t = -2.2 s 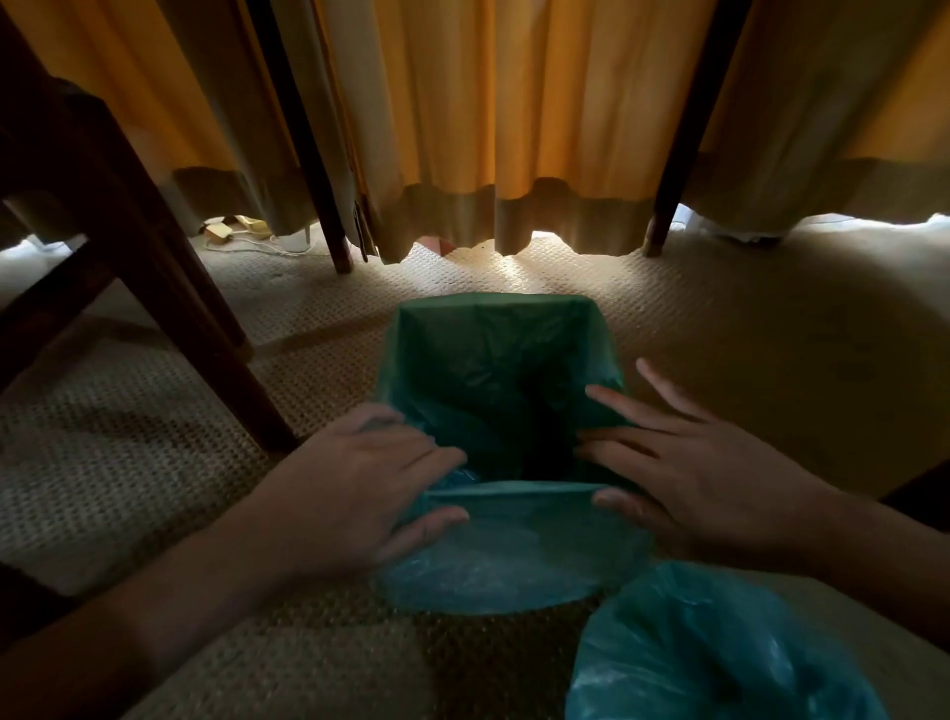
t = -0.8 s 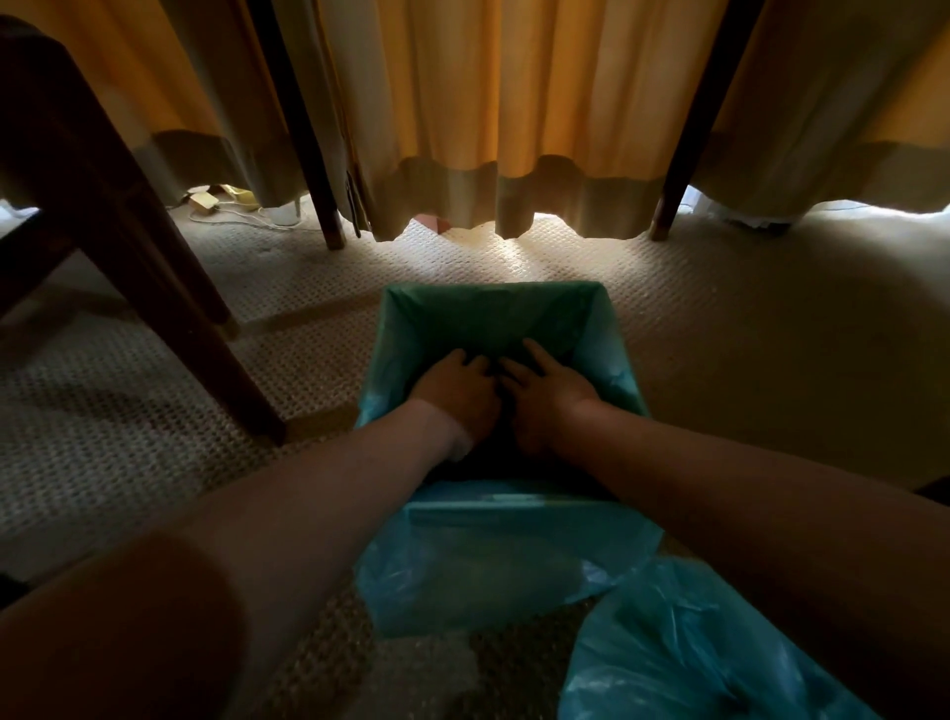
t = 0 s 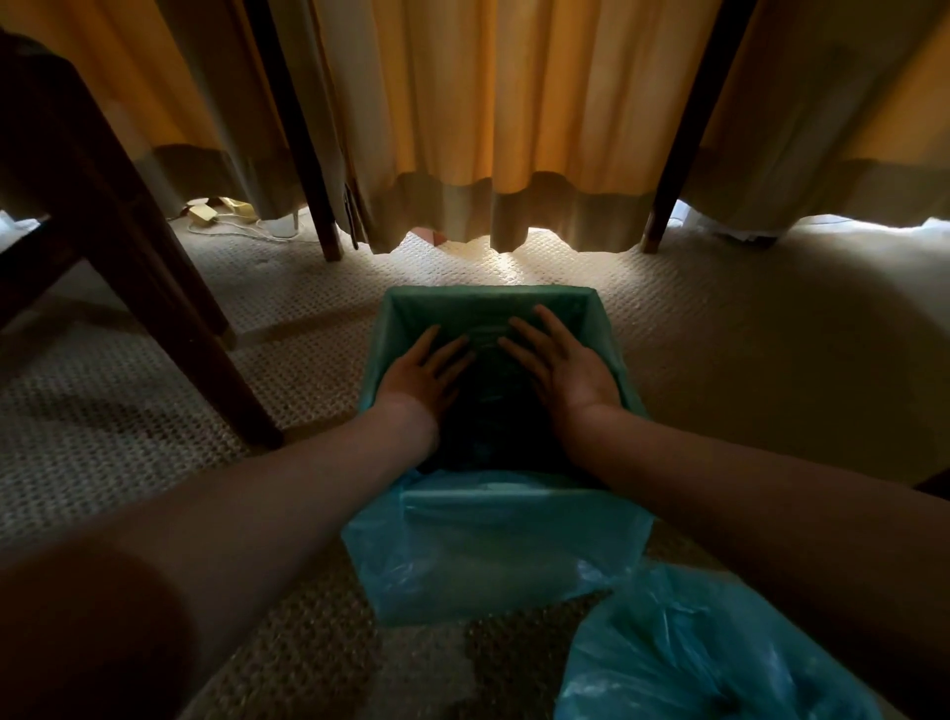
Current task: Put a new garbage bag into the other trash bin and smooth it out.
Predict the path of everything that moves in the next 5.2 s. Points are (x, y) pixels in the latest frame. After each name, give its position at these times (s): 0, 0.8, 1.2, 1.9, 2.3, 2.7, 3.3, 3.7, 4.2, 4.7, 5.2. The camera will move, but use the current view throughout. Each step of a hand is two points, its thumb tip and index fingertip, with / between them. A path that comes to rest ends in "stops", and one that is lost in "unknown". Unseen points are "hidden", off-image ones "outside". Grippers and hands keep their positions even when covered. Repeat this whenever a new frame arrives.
small rectangular trash bin: (500, 445) (500, 445) (500, 445) (500, 445) (500, 445) (492, 451) (639, 441) (805, 477) (775, 449) stops
new teal bin liner: (500, 441) (500, 445) (496, 443) (497, 445) (492, 432) (490, 439) (626, 434) (790, 468) (777, 442) stops
large tied teal garbage bag: (698, 653) (698, 653) (698, 653) (698, 653) (698, 653) (698, 653) (698, 653) (698, 653) (698, 653) (698, 653) outside
left hand: (454, 417)/(476, 369) (484, 486)/(496, 412) (457, 463)/(481, 415) (424, 372)/(440, 310) (505, 498)/(502, 492) (406, 380)/(398, 310) (612, 381)/(562, 294) (857, 439)/(746, 331) (880, 458)/(766, 339) outside/(917, 657) outside
right hand: (544, 415)/(499, 357) (539, 452)/(526, 393) (554, 419)/(553, 387) (562, 370)/(545, 279) (516, 501)/(499, 469) (557, 494)/(526, 427) (773, 520)/(708, 468) outside/(896, 501) outside/(930, 462) outside/(857, 672) outside/(777, 713)

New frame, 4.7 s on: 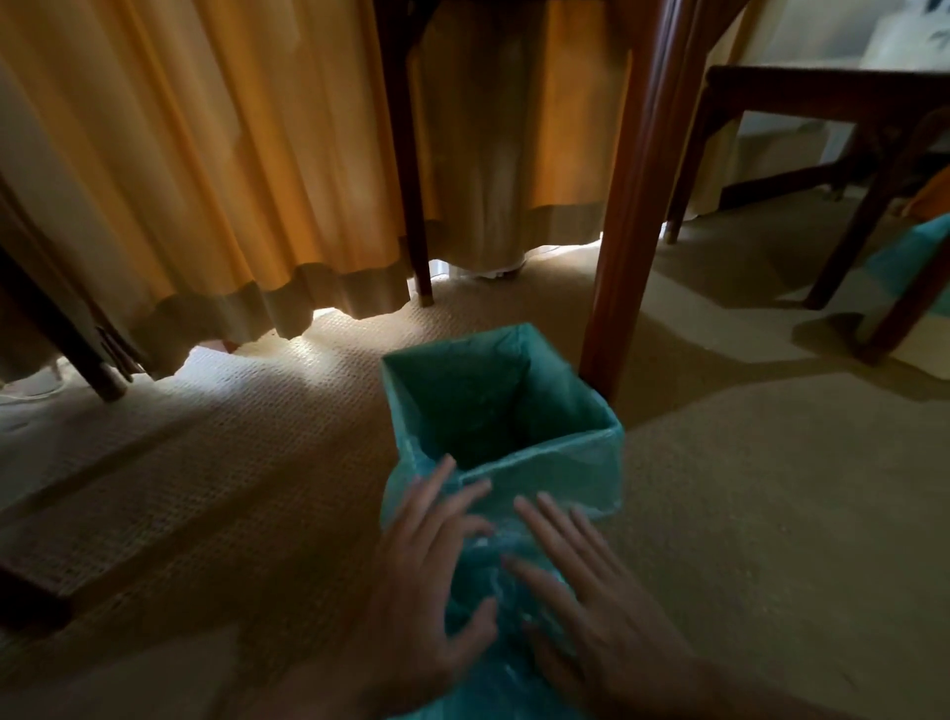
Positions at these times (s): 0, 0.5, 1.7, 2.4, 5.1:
left hand: (503, 595)/(504, 522) (492, 682)/(511, 610) unknown
right hand: (515, 629)/(499, 551) (526, 664)/(487, 609) unknown

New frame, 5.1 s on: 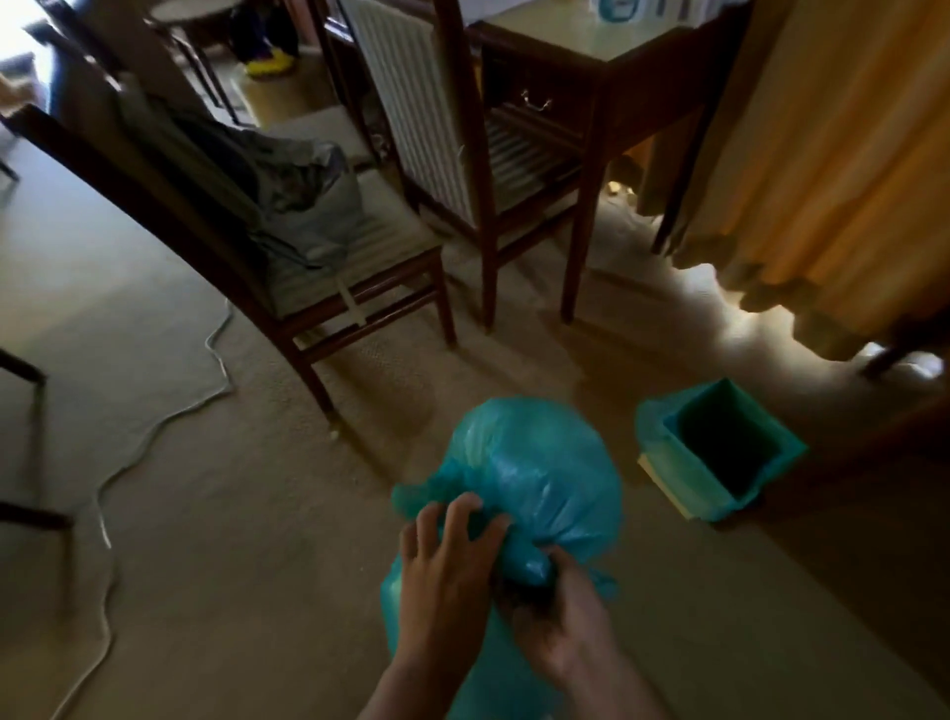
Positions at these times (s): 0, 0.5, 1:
large tied teal garbage bag: (531, 478) (409, 442) (387, 476)
small tied teal garbage bag: (482, 661) (386, 528) (384, 561)
left hand: (498, 569)/(508, 528) (381, 483)/(390, 470) (371, 538)/(380, 503)

